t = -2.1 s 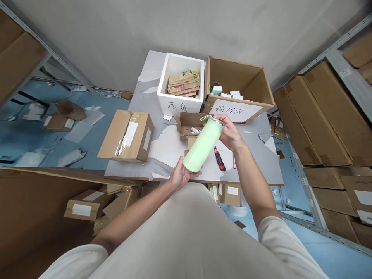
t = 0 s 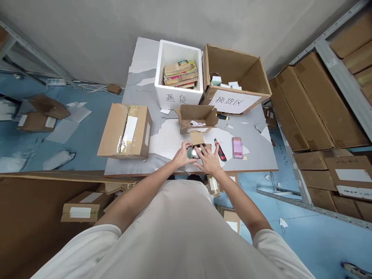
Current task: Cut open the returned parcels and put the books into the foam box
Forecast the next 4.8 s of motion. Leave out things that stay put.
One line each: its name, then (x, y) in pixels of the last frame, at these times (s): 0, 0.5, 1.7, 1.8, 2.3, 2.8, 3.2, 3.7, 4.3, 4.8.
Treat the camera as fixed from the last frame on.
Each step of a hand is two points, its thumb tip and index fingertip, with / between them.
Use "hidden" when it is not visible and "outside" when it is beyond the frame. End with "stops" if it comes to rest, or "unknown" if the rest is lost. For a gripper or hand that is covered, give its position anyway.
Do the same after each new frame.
green and white product box: (195, 151) (196, 150) (195, 151) (195, 151) (285, 54) (251, 78) (240, 86) stops
left hand: (197, 162)/(191, 144) (196, 160)/(194, 150) (196, 162)/(193, 145) (195, 162)/(191, 143) (168, 148)/(163, 142) (202, 122)/(200, 112) (196, 125)/(192, 120) (184, 128)/(181, 123) (124, 142)/(91, 140) (185, 135)/(180, 122)
right hand: (194, 162)/(195, 148) (204, 154)/(202, 150) (197, 161)/(193, 150) (198, 159)/(193, 149) (290, 56)/(312, 37) (248, 79)/(257, 72) (237, 87)/(240, 86) (243, 94)/(242, 86) (159, 112)/(162, 95) (220, 116)/(211, 120)

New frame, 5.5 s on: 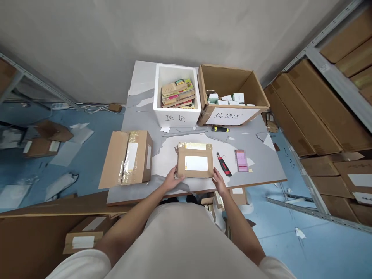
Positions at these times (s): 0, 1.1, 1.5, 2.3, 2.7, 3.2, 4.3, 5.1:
small open cardboard carton: (195, 160) (256, 225) hidden hidden hidden hidden hidden hidden
taped cardboard parcel: (128, 159) (128, 159) (131, 157) (133, 157) (172, 150) (195, 151) (196, 163) (195, 163)
left hand: (184, 175)/(179, 164) (240, 200)/(242, 187) (162, 177)/(154, 168) unknown
right hand: (212, 174)/(211, 167) (270, 242)/(274, 240) (207, 168)/(205, 161) (153, 141)/(152, 134) (201, 156)/(200, 149) (220, 170)/(220, 162) (222, 159)/(219, 162) (213, 181)/(213, 172)

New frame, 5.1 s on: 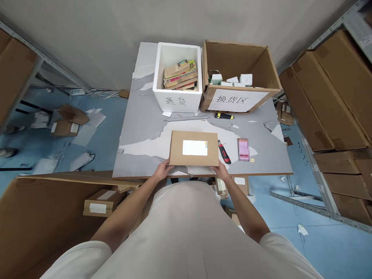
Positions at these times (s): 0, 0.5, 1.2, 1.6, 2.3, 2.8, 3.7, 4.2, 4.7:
taped cardboard parcel: (194, 149) (195, 150) (194, 140) (193, 147) (194, 148) (196, 148) (196, 137) stops
red and black utility knife: (224, 153) (224, 153) (224, 153) (224, 153) (224, 153) (224, 153) (226, 143) (185, 135) (192, 135)
left hand: (175, 167)/(176, 161) (170, 150)/(171, 150) (178, 156)/(174, 144) (171, 145)/(170, 145) (173, 159)/(173, 155) (176, 156)/(174, 153) (184, 148)/(179, 138) (187, 152)/(186, 143) (187, 151)/(186, 143)
right hand: (209, 166)/(210, 158) (218, 148)/(215, 150) (210, 158)/(214, 144) (216, 149)/(214, 151) (215, 162)/(215, 151) (218, 151)/(215, 148) (226, 149)/(228, 141) (196, 137)/(183, 133) (206, 134)/(191, 133)

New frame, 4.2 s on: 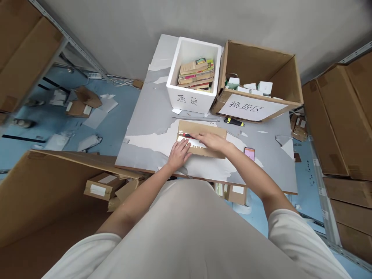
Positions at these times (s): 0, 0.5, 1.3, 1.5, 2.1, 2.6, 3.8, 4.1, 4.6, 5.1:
red and black utility knife: (192, 137) (199, 138) (245, 148) (240, 152) (240, 150) (242, 150) (230, 156) (231, 140) (222, 131) (218, 166)
left hand: (190, 154)/(192, 145) (191, 153)/(191, 144) (196, 154)/(192, 139) (200, 157)/(197, 133) (201, 156)/(197, 132) (201, 155)/(197, 132) (181, 122)/(182, 119) (173, 140)/(173, 138) (182, 165)/(181, 159) (191, 122)/(192, 116)
right hand: (203, 141)/(190, 135) (213, 139)/(198, 136) (245, 156)/(244, 145) (239, 157)/(238, 148) (239, 156)/(238, 146) (241, 155)/(236, 145) (230, 158)/(229, 157) (230, 142)/(230, 143) (221, 136)/(222, 135) (218, 169)/(218, 168)

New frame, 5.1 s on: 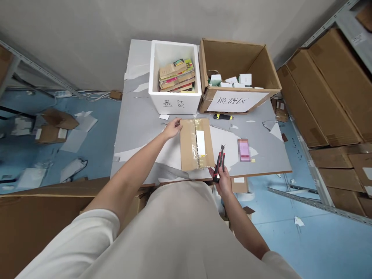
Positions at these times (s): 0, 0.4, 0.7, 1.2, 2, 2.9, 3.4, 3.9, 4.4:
taped cardboard parcel: (196, 144) (187, 140) (185, 138) (186, 137) (185, 140) (187, 143) (189, 141) (188, 141) (194, 149)
red and black utility knife: (220, 164) (217, 131) (219, 130) (220, 144) (221, 148) (223, 162) (234, 161) (218, 144) (221, 142)
left hand: (183, 125)/(183, 119) (166, 150)/(160, 147) (167, 150)/(158, 139) (187, 156)/(180, 130) (187, 157)/(180, 132) (187, 158)/(181, 133) (185, 152)/(175, 129) (165, 154)/(167, 147) (171, 154)/(172, 148)
right hand: (220, 166)/(219, 165) (216, 135)/(215, 133) (219, 136)/(217, 133) (222, 149)/(223, 140) (224, 153)/(222, 144) (224, 168)/(221, 159) (235, 167)/(233, 164) (218, 148)/(217, 147) (221, 147)/(220, 145)

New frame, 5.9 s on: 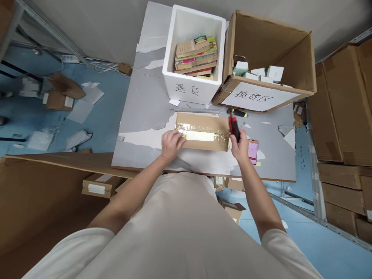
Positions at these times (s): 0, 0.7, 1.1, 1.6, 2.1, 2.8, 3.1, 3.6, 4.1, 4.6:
red and black utility knife: (234, 127) (188, 129) (198, 128) (224, 132) (259, 140) (240, 145) (241, 150) (245, 143) (240, 138) (237, 138)
left hand: (186, 141)/(183, 135) (191, 147)/(192, 142) (191, 146)/(192, 141) (191, 144)/(192, 140) (192, 144)/(192, 139) (200, 151)/(198, 126) (200, 149)/(198, 125) (203, 147)/(199, 123) stops
right hand: (229, 136)/(230, 129) (201, 133)/(187, 127) (211, 131)/(196, 125) (241, 136)/(223, 130) (266, 147)/(257, 136) (242, 151)/(241, 141) (238, 159)/(236, 148) (247, 150)/(248, 141) (243, 146)/(243, 136) (241, 146)/(241, 135)

